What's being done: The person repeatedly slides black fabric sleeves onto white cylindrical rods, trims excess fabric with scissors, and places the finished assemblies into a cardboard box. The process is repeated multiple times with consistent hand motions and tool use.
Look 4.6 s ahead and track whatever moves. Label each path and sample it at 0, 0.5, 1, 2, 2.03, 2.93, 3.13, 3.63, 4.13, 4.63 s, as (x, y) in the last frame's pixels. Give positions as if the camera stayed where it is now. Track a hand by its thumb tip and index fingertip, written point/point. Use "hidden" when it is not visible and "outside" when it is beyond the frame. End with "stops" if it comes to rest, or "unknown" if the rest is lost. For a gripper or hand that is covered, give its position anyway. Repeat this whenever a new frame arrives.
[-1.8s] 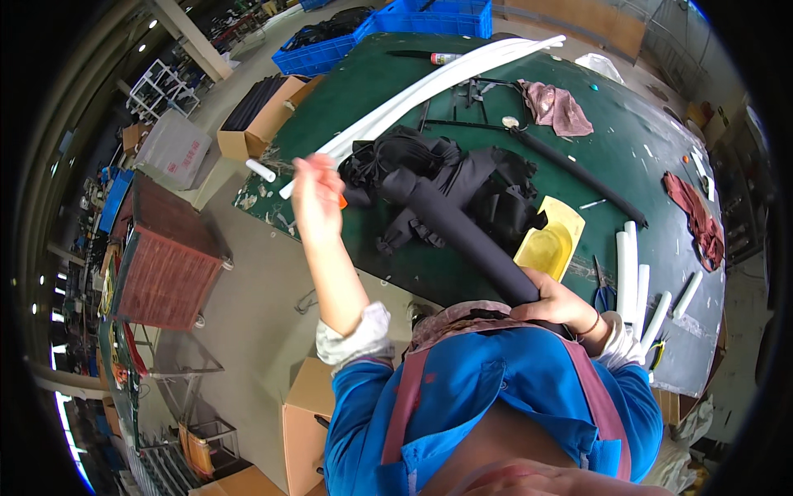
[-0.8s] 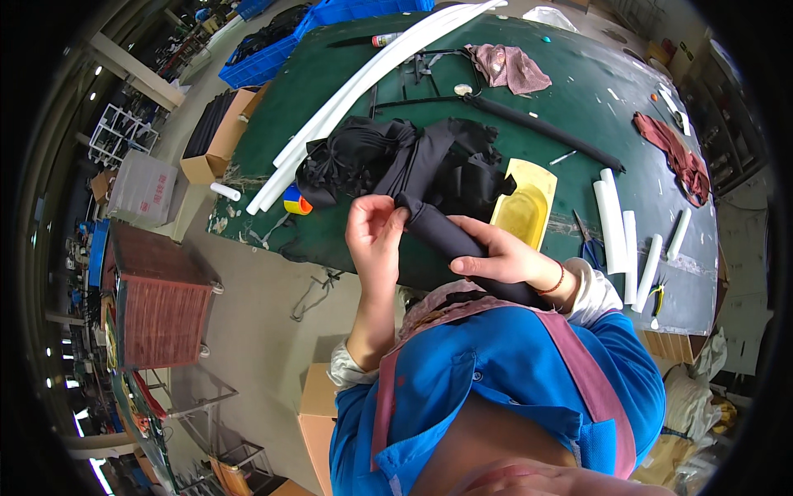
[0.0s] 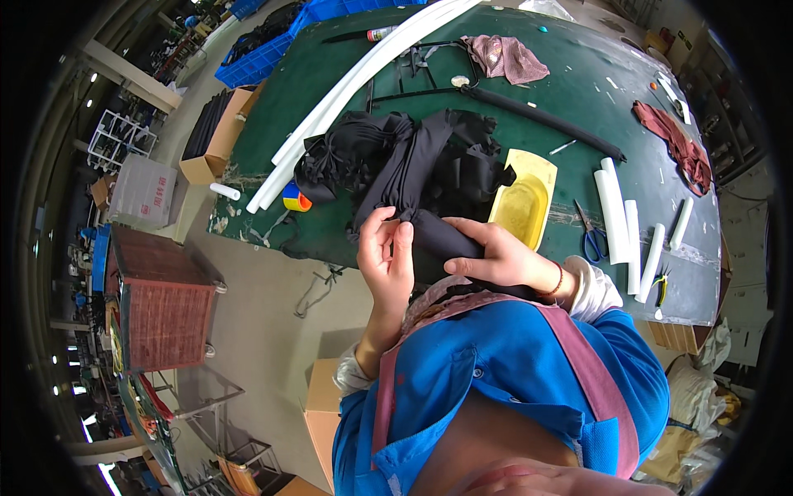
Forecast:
black fabric-covered foam rod: (465, 252) (456, 257) (457, 260) (464, 267) (465, 269) (438, 296) (438, 294) (423, 275) (415, 296) (415, 287)
left hand: (405, 227)/(396, 211) (400, 233)/(407, 238) (404, 248)/(405, 238) (371, 303)/(343, 297) (372, 306)/(336, 299) (358, 319)/(315, 287) (356, 314)/(317, 284) (299, 316)/(287, 308) (322, 342)/(300, 309) (324, 329)/(303, 303)
right hand: (449, 270)/(438, 226) (448, 280)/(433, 232) (450, 283)/(436, 238) (474, 280)/(456, 258) (473, 279)/(454, 259) (479, 288)/(470, 295) (481, 283)/(473, 303) (500, 278)/(480, 250) (494, 277)/(472, 248) (509, 255)/(482, 233)

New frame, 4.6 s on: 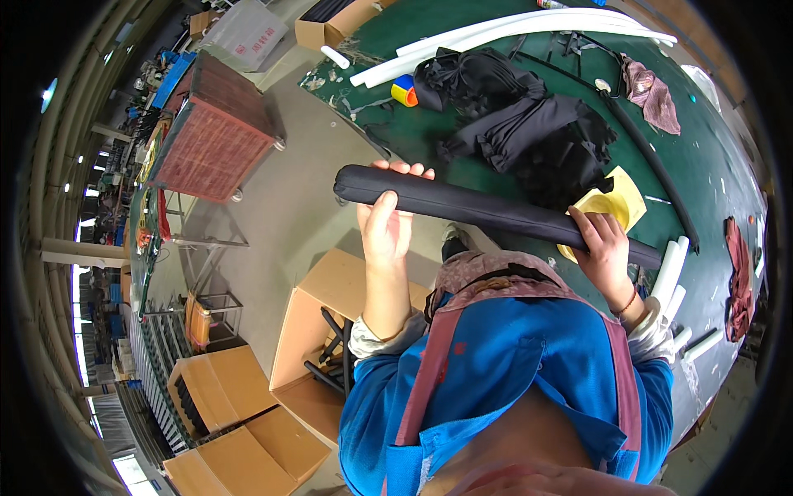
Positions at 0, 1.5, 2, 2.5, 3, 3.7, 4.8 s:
black fabric-covered foam rod: (496, 212) (372, 210) (461, 182) (476, 189) (458, 212) hidden hidden
left hand: (393, 195)/(386, 162) (391, 228)/(364, 214) (421, 231)/(416, 200) (443, 246)/(429, 213) (449, 246)/(430, 224) (352, 275)/(347, 275) (464, 57)/(457, 47)
right hand: (579, 245)/(574, 207) (475, 247)/(474, 225) (505, 145)/(517, 110) (526, 134)/(519, 126) (507, 173)/(503, 153) (529, 215)/(530, 206) (562, 192)/(564, 188)

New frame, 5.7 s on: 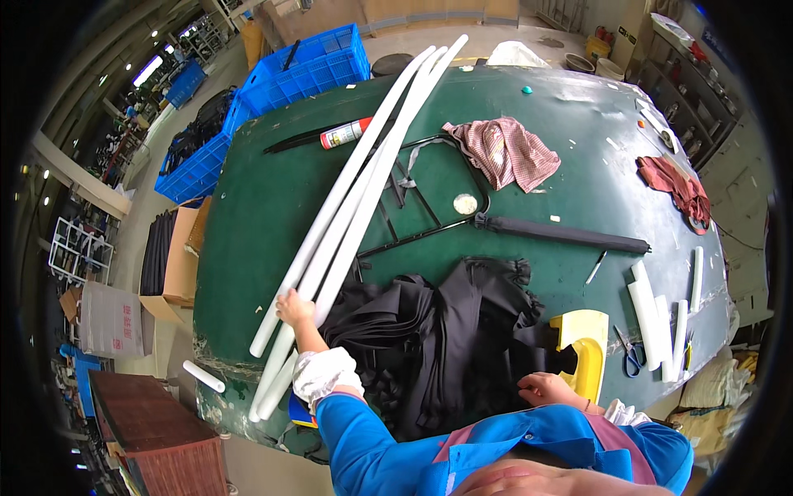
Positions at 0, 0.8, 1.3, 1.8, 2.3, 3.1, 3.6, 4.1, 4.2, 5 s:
long white foam rod: (369, 198) (604, 374) (697, 469) outside outside hidden (698, 458) (693, 446) (692, 454) (681, 473)
black fabric sleeve: hidden hidden hidden (468, 379) (457, 344) (508, 390) (510, 390) (502, 420) (472, 446) (454, 461)
left hand: (302, 304)/(291, 294) (456, 489)/(443, 482) (470, 479)/(475, 474) (470, 428)/(468, 424) (447, 398)/(442, 399) (537, 409)/(537, 405) (560, 351)/(556, 352) (529, 422)/(531, 425) (519, 439)/(519, 433) (500, 468)/(503, 460)
right hand: (523, 394)/(521, 387) (524, 466)/(516, 475) (639, 470)/(631, 452) (610, 453)/(601, 412) (587, 479)/(574, 472) (584, 455)/(574, 453) (588, 417)/(574, 425) (564, 397)/(547, 399) (540, 423)/(523, 419) (514, 454)/(511, 447)

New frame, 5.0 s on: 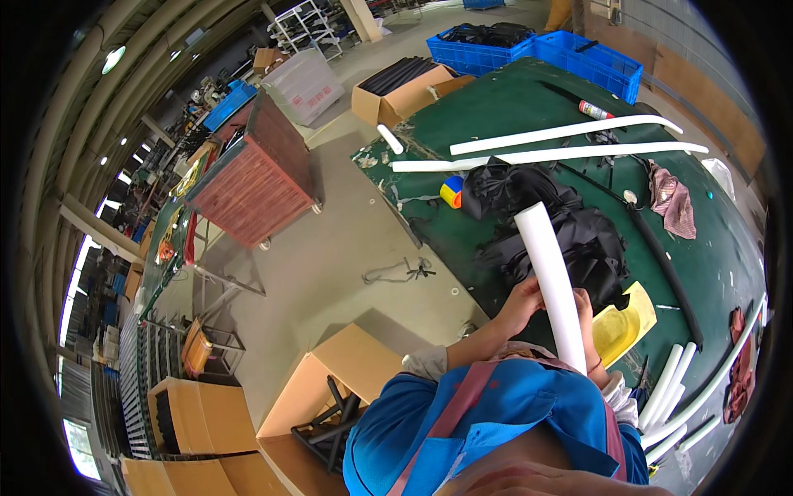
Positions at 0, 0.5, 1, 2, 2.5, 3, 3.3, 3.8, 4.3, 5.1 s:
long white foam rod: (650, 438) (647, 443) (650, 441) (657, 430) (658, 439) (657, 441) (647, 444) (646, 434) (646, 431) (637, 427)
black fabric sleeve: (527, 263) (532, 269) (534, 267) (539, 236) (524, 232) (549, 248) (554, 246) (554, 258) (530, 243) (538, 237)
left hand: (549, 289)/(556, 284) (566, 299)/(560, 298) (552, 295)/(551, 293) (520, 232)/(514, 228) (507, 236)/(505, 224) (541, 260)/(541, 252) (553, 262)/(549, 259) (557, 284)/(553, 281) (548, 237)/(551, 231) (550, 255)/(559, 261)
right hand: (559, 298)/(559, 297) (578, 291)/(569, 286) (563, 298)/(562, 293) (556, 329)/(564, 283) (560, 337)/(565, 296) (566, 283)/(560, 264) (567, 275)/(570, 262) (560, 288)/(568, 262) (545, 277)/(540, 273) (552, 300)/(561, 299)

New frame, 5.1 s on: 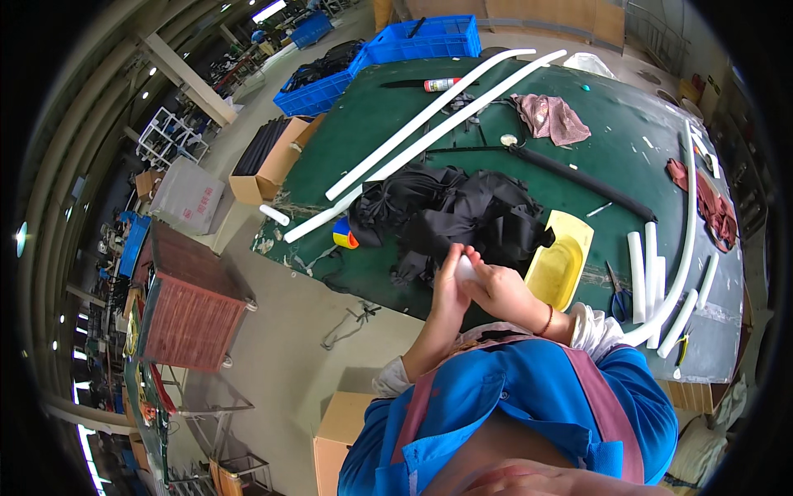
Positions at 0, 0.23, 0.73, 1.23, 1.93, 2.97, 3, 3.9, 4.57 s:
long white foam rod: (629, 339) (630, 336) (615, 318) (619, 309) (617, 303) (659, 334) (659, 334) (642, 358) (648, 354)
black fabric sleeve: (430, 236) (434, 226) (409, 216) (379, 229) (377, 226) (473, 266) (474, 266) (481, 303) (468, 326)
left hand: (448, 246)/(461, 245) (456, 243)/(463, 242) (464, 242)/(463, 235) (412, 236)/(416, 226) (446, 244)/(443, 239) (425, 239)/(434, 214) (412, 235)/(414, 208) (422, 254)/(434, 244) (420, 291)/(433, 275)
right hand: (471, 285)/(480, 278) (462, 274)/(473, 272) (462, 282)/(472, 258) (482, 299)/(482, 252) (457, 280)/(469, 225) (497, 276)/(479, 273) (500, 276)/(480, 276) (449, 249)/(447, 251) (441, 292)/(439, 282)

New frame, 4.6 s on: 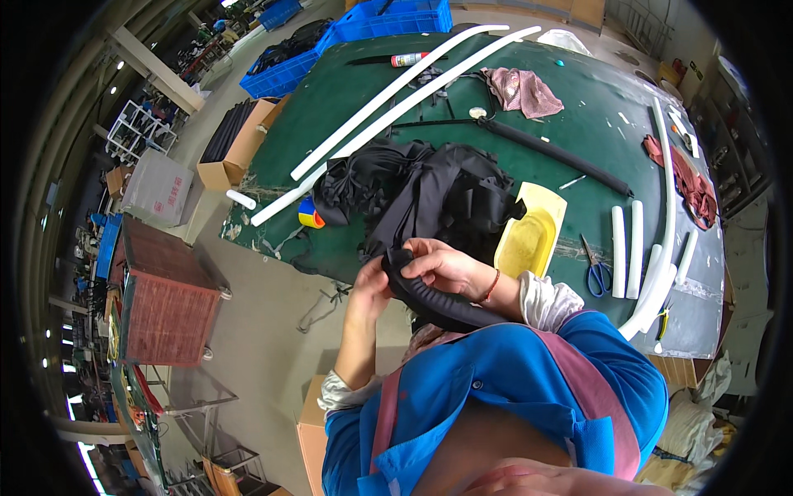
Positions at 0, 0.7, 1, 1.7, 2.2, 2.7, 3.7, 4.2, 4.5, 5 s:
long white foam rod: (628, 330) (635, 329) (633, 328) (632, 329) (632, 329) (632, 332) (624, 311) (616, 296) (613, 298) (609, 299)
black fabric sleeve: (436, 304) (452, 312) (455, 302) (462, 285) (472, 281) (474, 283) (401, 231) (378, 250) (379, 233) (377, 244)
left hand: (384, 270)/(397, 252) (407, 310)/(400, 300) (416, 288)/(407, 282) (426, 272)/(416, 263) (431, 261)/(419, 258) (416, 258)/(418, 255) (328, 206)/(358, 194) (337, 200)/(340, 204) (317, 206)/(350, 196) (335, 196)/(331, 198)
right hand: (405, 270)/(403, 259) (428, 302)/(418, 295) (427, 293)/(431, 282) (435, 260)/(440, 257) (441, 257)/(446, 242) (454, 252)/(455, 243) (445, 282)/(441, 263) (433, 303)/(433, 283) (438, 293)/(434, 273) (436, 306)/(431, 278)

